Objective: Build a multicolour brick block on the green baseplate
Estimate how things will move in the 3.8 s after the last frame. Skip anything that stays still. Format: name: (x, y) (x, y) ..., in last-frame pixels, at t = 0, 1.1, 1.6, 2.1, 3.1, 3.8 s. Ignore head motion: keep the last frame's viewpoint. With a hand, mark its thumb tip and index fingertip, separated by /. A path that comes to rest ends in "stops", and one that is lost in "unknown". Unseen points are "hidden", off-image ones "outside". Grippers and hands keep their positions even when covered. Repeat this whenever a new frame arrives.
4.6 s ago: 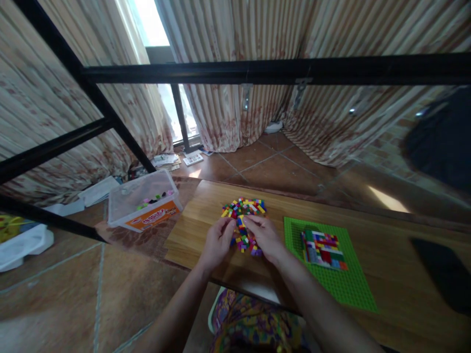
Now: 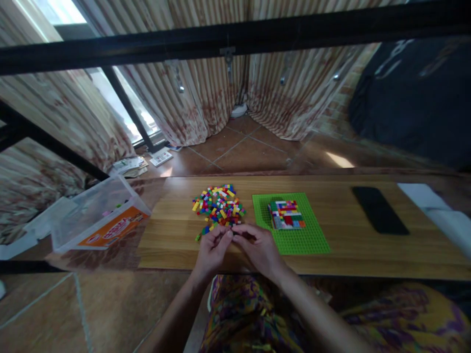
left hand: (234, 233)/(233, 239) (244, 245)/(246, 247) (273, 219)/(277, 217) (282, 214)/(284, 217) stops
right hand: (233, 237)/(230, 233) (304, 231)/(300, 223) (323, 243)/(318, 234) (326, 244)/(320, 236) (319, 240)/(313, 232) (341, 239)/(337, 231)

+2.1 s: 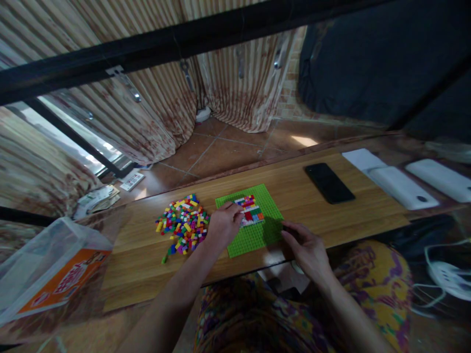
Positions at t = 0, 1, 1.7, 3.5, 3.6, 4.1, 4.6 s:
right hand: (283, 232)/(280, 225) (275, 230)/(272, 223) (297, 222)/(295, 215) (297, 223)/(294, 217) (296, 223)/(293, 216) (281, 223)/(276, 215) (247, 217)/(241, 213)

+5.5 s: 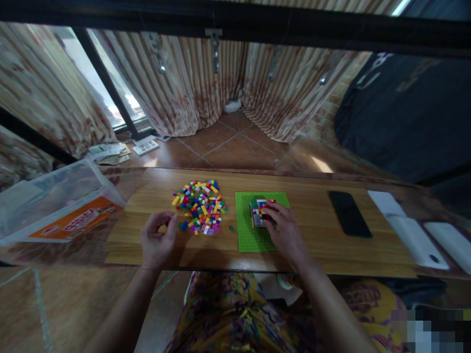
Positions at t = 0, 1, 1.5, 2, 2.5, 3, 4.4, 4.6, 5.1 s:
small purple brick: (210, 232) (210, 232) (210, 232) (213, 231) (218, 240) stops
small green brick: (231, 228) (231, 228) hidden hidden hidden hidden (273, 226) (280, 226) (268, 224)
left hand: (177, 218)/(174, 216) (192, 215)/(191, 206) (189, 214)/(192, 208) (190, 213)/(192, 208) stops
right hand: (267, 219)/(260, 210) (267, 212)/(272, 202) (216, 236)/(212, 232) (212, 233)/(209, 231) (219, 243)/(215, 241) (228, 229)/(222, 226) (275, 228)/(273, 227) (281, 229)/(279, 229) (268, 224)/(267, 228)

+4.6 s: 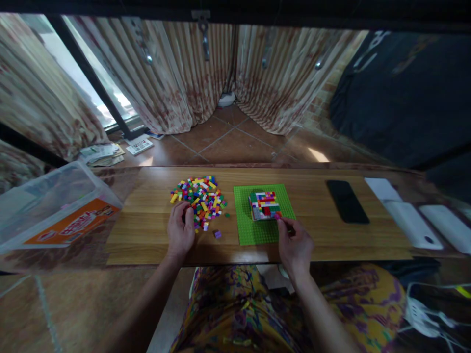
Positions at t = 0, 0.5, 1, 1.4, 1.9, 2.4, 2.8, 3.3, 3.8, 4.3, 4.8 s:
small green brick: (279, 218) (268, 217) hidden hidden hidden hidden hidden hidden hidden hidden hidden
right hand: (280, 221)/(278, 221) (268, 217)/(267, 220) (265, 215)/(265, 220) (273, 214)/(270, 220) (265, 219)/(265, 218) (274, 217)/(269, 215) (273, 216)/(268, 214) (270, 217)/(268, 211) (268, 217)/(263, 215) stops

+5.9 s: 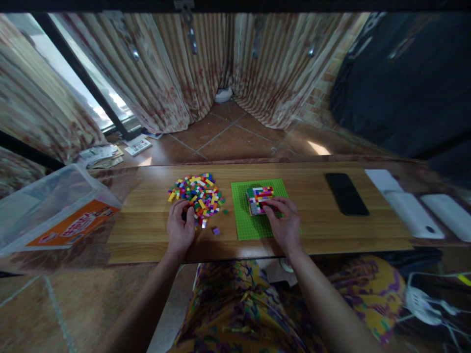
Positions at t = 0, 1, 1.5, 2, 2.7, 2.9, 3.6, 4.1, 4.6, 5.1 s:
small green brick: (225, 211) (225, 211) (225, 211) (225, 211) (225, 211) (229, 211) (247, 212) hidden hidden hidden
right hand: (267, 206)/(265, 202) (272, 211)/(274, 198) (272, 211)/(270, 199) (266, 208)/(268, 199) (264, 221)/(259, 214) (236, 223)/(229, 219) (249, 215)/(244, 213) (264, 207)/(258, 206) (262, 208)/(260, 213) (261, 208)/(260, 213)

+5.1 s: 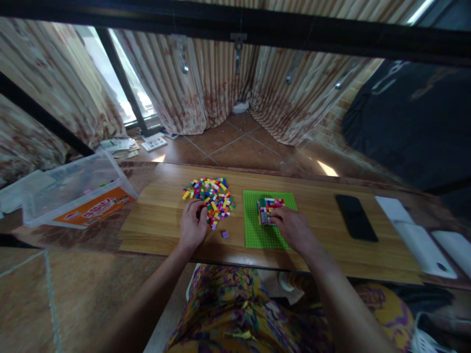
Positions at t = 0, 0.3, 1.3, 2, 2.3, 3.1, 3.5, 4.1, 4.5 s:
right hand: (271, 218)/(270, 223) (271, 218)/(269, 221) (282, 220)/(277, 204) (273, 222)/(274, 207) (261, 217)/(282, 200) (279, 239)/(264, 207) (254, 204)/(261, 190) (253, 200)/(255, 203) (252, 197)/(255, 203)

